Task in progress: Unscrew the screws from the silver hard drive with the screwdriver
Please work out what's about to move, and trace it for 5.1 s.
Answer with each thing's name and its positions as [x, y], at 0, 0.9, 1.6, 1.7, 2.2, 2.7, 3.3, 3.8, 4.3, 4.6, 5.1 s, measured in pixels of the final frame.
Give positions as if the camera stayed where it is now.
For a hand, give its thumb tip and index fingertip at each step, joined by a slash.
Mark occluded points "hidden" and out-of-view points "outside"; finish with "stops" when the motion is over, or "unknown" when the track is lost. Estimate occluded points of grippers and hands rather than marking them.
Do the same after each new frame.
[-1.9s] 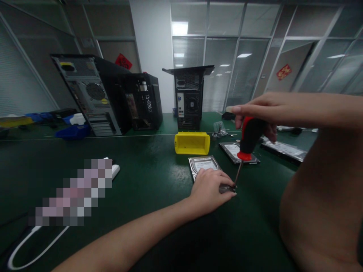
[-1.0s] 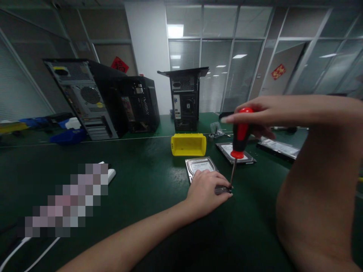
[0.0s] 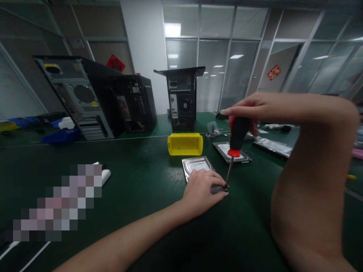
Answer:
red and black screwdriver: [235, 147] [231, 146] stops
right hand: [225, 116]/[230, 127] [219, 119]/[219, 124] [216, 113]/[220, 126] [216, 115]/[221, 126] [215, 121]/[220, 131] unknown

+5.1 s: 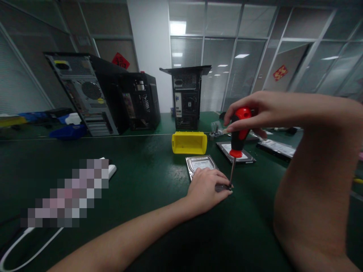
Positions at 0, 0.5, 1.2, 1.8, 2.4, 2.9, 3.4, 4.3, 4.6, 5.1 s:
left hand: [232, 192]/[233, 189] [232, 193]/[232, 189] [232, 192]/[233, 188] [232, 193]/[232, 189] [232, 193]/[233, 189] [232, 192]/[232, 188] [232, 192]/[233, 188] [186, 129]/[182, 121] [175, 143]/[172, 137] [179, 147]/[178, 142]
right hand: [229, 130]/[226, 129] [226, 115]/[223, 126] [230, 123]/[225, 125] [232, 125]/[228, 126] [229, 119]/[230, 127] [229, 121]/[229, 129] [230, 109]/[231, 126] [226, 121]/[226, 127] stops

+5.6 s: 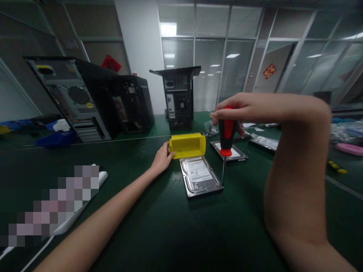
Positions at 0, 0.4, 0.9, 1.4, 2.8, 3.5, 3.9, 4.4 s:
left hand: [174, 153]/[173, 144] [175, 153]/[171, 143] [178, 152]/[174, 145] [178, 152]/[174, 145] [222, 192]/[223, 186] stops
right hand: [213, 121]/[214, 126] [215, 120]/[214, 124] [215, 117]/[219, 125] [218, 116]/[216, 123] [209, 118]/[211, 127] [209, 120]/[216, 128] [210, 111]/[218, 125] [208, 118]/[212, 124]

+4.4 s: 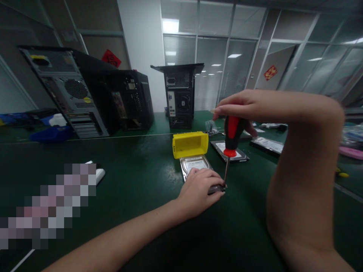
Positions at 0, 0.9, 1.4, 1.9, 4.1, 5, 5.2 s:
right hand: [214, 115]/[216, 123] [216, 117]/[215, 123] [219, 114]/[220, 122] [216, 115]/[225, 127] [217, 114]/[218, 123] [217, 113]/[212, 121] [216, 117]/[211, 122]

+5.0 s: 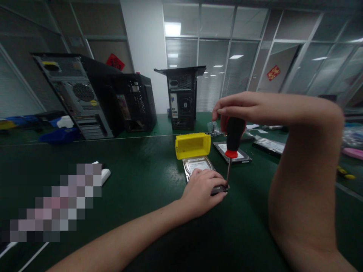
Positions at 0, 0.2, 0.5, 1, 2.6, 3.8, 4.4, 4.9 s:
right hand: [219, 115]/[214, 123] [218, 119]/[213, 123] [221, 123]/[213, 123] [219, 121]/[217, 120] [223, 115]/[224, 123] [216, 122]/[214, 123] [217, 119]/[219, 125] [215, 122]/[219, 125]

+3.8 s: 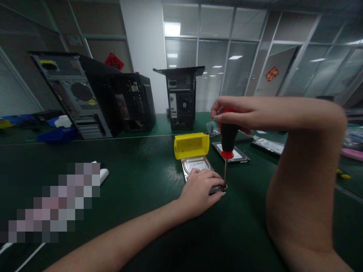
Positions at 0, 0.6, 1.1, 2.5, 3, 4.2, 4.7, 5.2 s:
right hand: [214, 122]/[213, 123] [215, 119]/[217, 125] [214, 122]/[218, 126] [211, 119]/[216, 126] [213, 120]/[220, 126] [216, 117]/[216, 124] [219, 119]/[219, 124] [219, 117]/[216, 127]

